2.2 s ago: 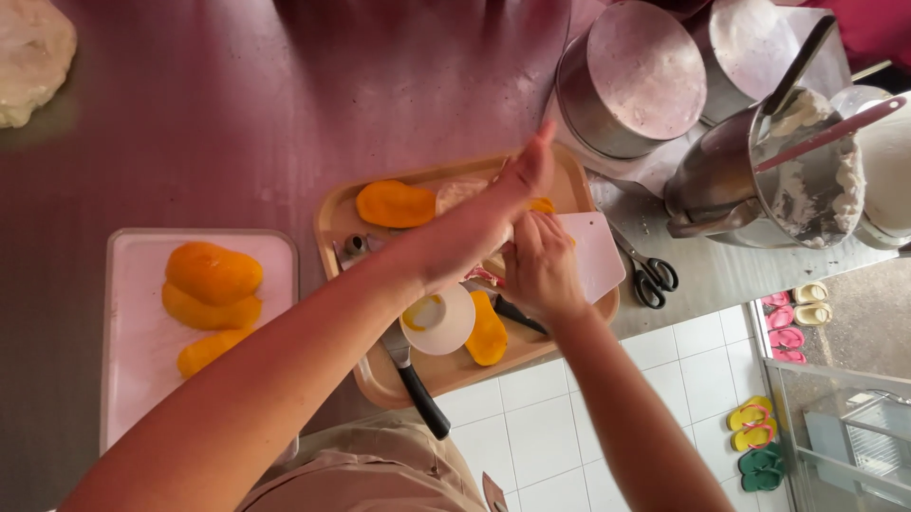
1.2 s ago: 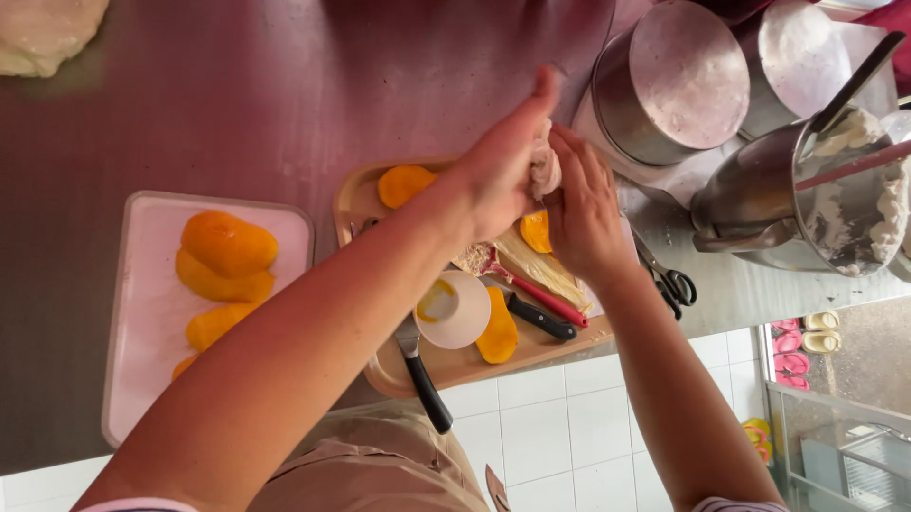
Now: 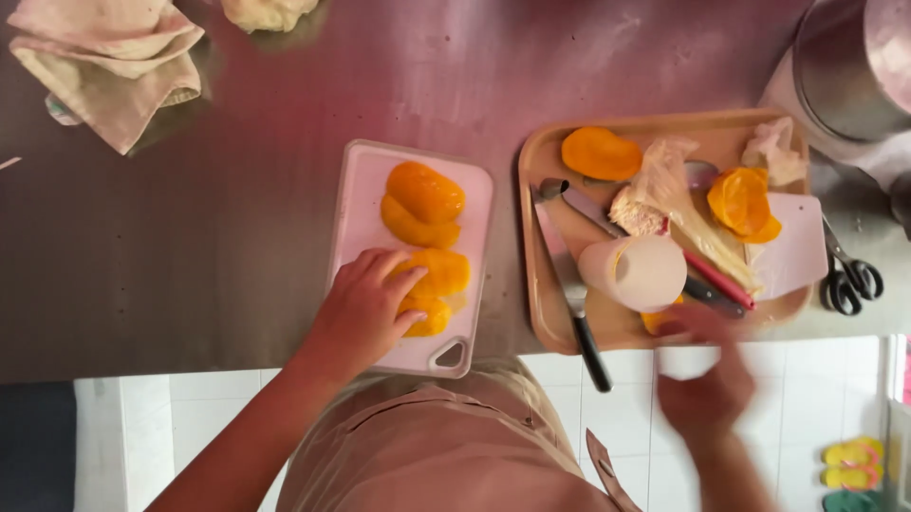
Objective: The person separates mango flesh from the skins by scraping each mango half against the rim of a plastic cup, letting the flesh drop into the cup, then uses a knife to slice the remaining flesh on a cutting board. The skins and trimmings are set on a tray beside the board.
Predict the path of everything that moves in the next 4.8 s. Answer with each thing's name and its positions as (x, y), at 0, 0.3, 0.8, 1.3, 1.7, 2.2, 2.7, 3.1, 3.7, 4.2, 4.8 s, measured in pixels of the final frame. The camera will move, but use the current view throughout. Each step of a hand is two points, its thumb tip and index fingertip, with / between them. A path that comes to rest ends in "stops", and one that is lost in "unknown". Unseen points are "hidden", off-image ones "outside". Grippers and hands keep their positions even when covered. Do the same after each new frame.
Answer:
black-handled kitchen knife: (572, 296) (572, 296) (572, 296) (572, 296) (563, 280) (531, 303) (430, 363) (428, 350) (435, 365) (435, 362) (421, 343)
peeled mango half: (426, 317) (426, 317) (426, 317) (426, 317) (428, 318) (428, 315) (399, 319) (400, 314) stops
peeled mango half: (437, 272) (426, 278) (423, 264) (403, 236) (406, 245) stops
left hand: (419, 319)/(421, 271) (411, 309)/(418, 268) (399, 286)/(409, 258) (381, 257)/(381, 215) (414, 351)/(429, 301) (417, 332)/(421, 294) (389, 345)/(390, 299) stops
right hand: (666, 336)/(682, 312) (464, 307)/(447, 266) (445, 277)/(446, 257) (506, 290)/(519, 266) (562, 329)/(573, 294) (541, 353)/(548, 326) (444, 421)/(455, 398) (448, 413)/(454, 389) (456, 435)/(461, 411) (447, 426)/(456, 408) (437, 406)/(444, 385)

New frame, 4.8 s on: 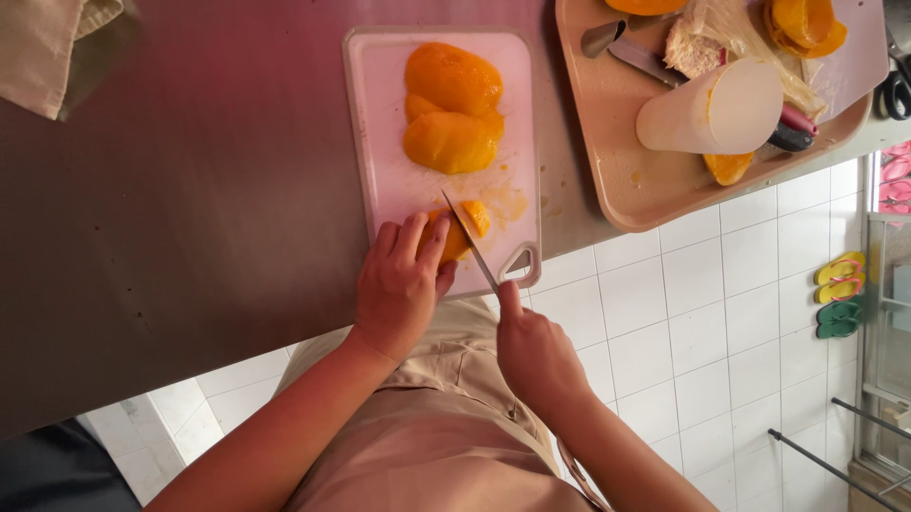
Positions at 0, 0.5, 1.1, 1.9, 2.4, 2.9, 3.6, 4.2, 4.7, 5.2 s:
black-handled kitchen knife: (480, 260) (492, 286) (491, 285) (491, 293) (487, 284) (457, 236) (484, 285) (448, 226) (492, 297) (469, 273)
right hand: (510, 322)/(510, 299) (522, 345)/(524, 329) (518, 345)/(522, 329) (517, 350)/(520, 325) (513, 344)/(520, 331) (491, 307)/(492, 287) (512, 342)/(516, 331) (479, 299)/(482, 271) (517, 357)/(524, 346) (500, 333)/(504, 315)

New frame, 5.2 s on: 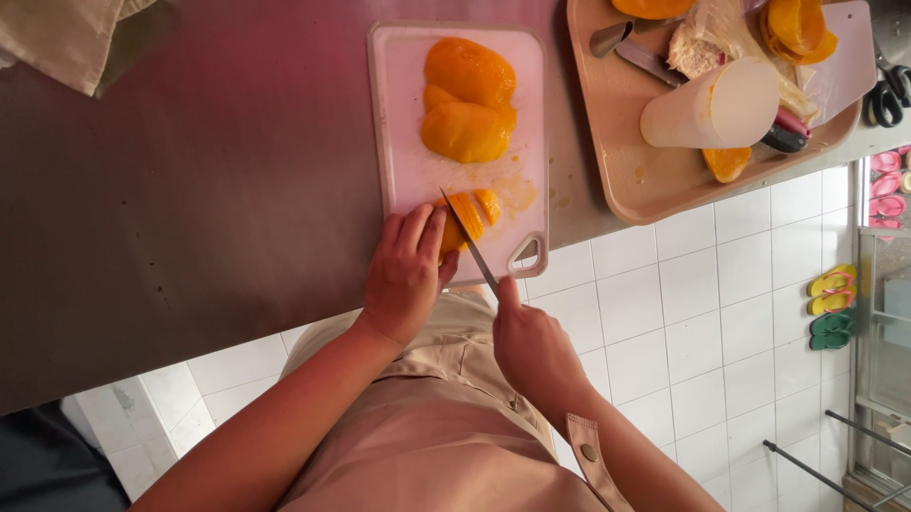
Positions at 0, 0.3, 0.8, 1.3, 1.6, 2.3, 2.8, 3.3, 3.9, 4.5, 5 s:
black-handled kitchen knife: (477, 256) (459, 227) (488, 268) (450, 216) (489, 291) (471, 259) (494, 303) (474, 269) (475, 277) (474, 277) (458, 252)
left hand: (448, 257)/(440, 208) (449, 260)/(442, 211) (450, 262)/(440, 210) (447, 259)/(438, 212) (448, 260)/(437, 210) (444, 263)/(435, 216) (449, 260)/(436, 213) (445, 263)/(434, 217) stops
right hand: (505, 315)/(509, 299) (490, 294)/(491, 265) (510, 327)/(518, 316) (481, 284)/(484, 262) (513, 343)/(518, 331) (497, 315)/(502, 301) (523, 362)/(530, 350) (501, 324)/(510, 318) (501, 334)/(507, 305) (500, 331)/(509, 328) (487, 312)/(489, 291)

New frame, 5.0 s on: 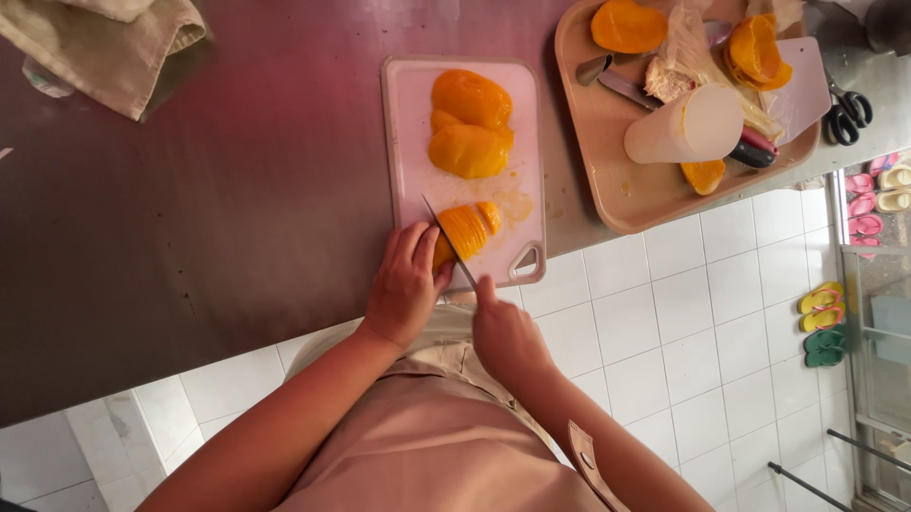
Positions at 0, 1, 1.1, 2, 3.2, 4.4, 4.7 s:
black-handled kitchen knife: (458, 257) (444, 238) (465, 275) (513, 313) (516, 317) (506, 314) (490, 294)
left hand: (447, 268)/(435, 226) (447, 268)/(433, 231) (445, 269)/(432, 228) (431, 223)/(450, 198) (422, 211)/(432, 223) (460, 236)/(475, 219) (438, 280)/(433, 215)
right hand: (487, 313)/(488, 293) (474, 299)/(477, 278) (491, 329)/(494, 306) (532, 366)/(545, 366) (532, 370)/(545, 372) (525, 367)/(538, 366) (511, 348)/(521, 346)

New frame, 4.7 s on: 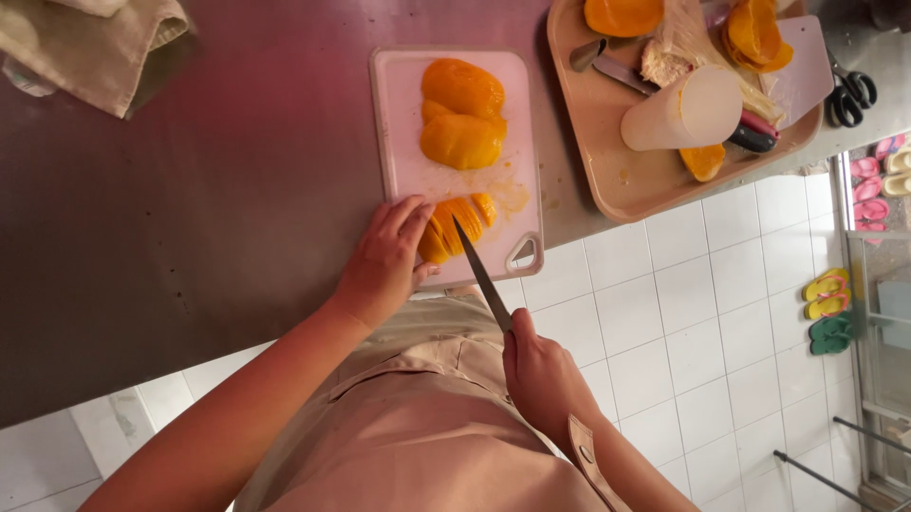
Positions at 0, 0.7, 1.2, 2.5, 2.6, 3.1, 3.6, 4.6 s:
black-handled kitchen knife: (487, 284) (468, 286) (459, 278) (460, 283) (456, 280) (469, 301) (471, 285) (511, 269)
peeled mango half: (455, 226) (453, 224) (454, 224) (454, 223) (454, 222) (455, 224) (463, 220) (498, 196)
left hand: (434, 271)/(429, 205) (432, 266)/(421, 229) (433, 263)/(422, 229) (431, 264)/(421, 234) (431, 262)/(420, 233) (429, 259)/(420, 234) (441, 253)/(434, 225) (474, 226)/(472, 194)
right hand: (509, 338)/(519, 336) (494, 337)/(504, 335) (491, 334)/(496, 327) (491, 338)/(497, 330) (486, 334)/(491, 323) (498, 357)/(504, 344) (496, 334)/(505, 330) (525, 321)/(537, 320)

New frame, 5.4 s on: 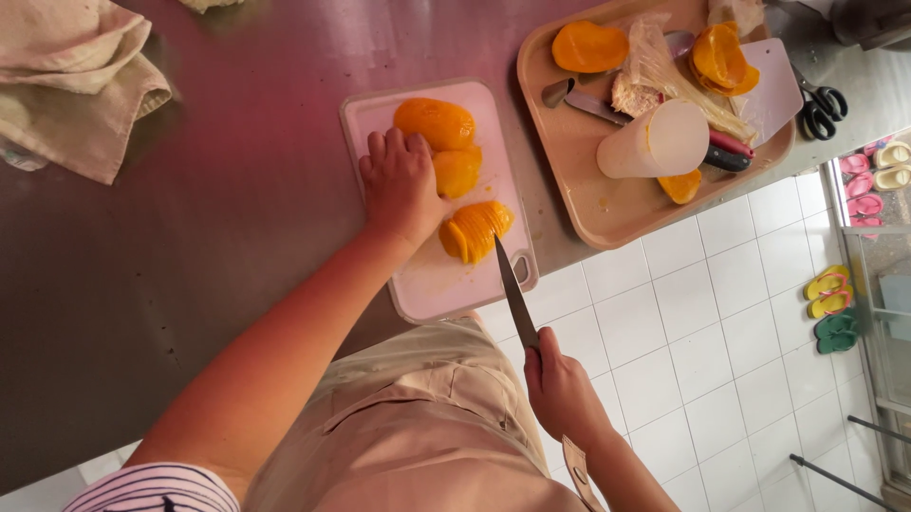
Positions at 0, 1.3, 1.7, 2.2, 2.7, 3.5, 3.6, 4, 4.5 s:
black-handled kitchen knife: (517, 302) (514, 298) (474, 296) (446, 257) (485, 318) (442, 258) (440, 254) (479, 309) (465, 298)
peeled mango half: (450, 172) (416, 272) (430, 273) stops
left hand: (450, 200)/(423, 155) (420, 288)/(403, 278) (430, 303)/(412, 249) (427, 302)/(423, 255) stops
right hand: (528, 352)/(541, 353) (528, 353)/(539, 350) (499, 346)/(509, 344) (477, 312)/(483, 302) (514, 374)/(526, 371) (470, 316)/(477, 303) (471, 317)/(478, 301) (502, 359)/(514, 357) (491, 350)/(501, 346)

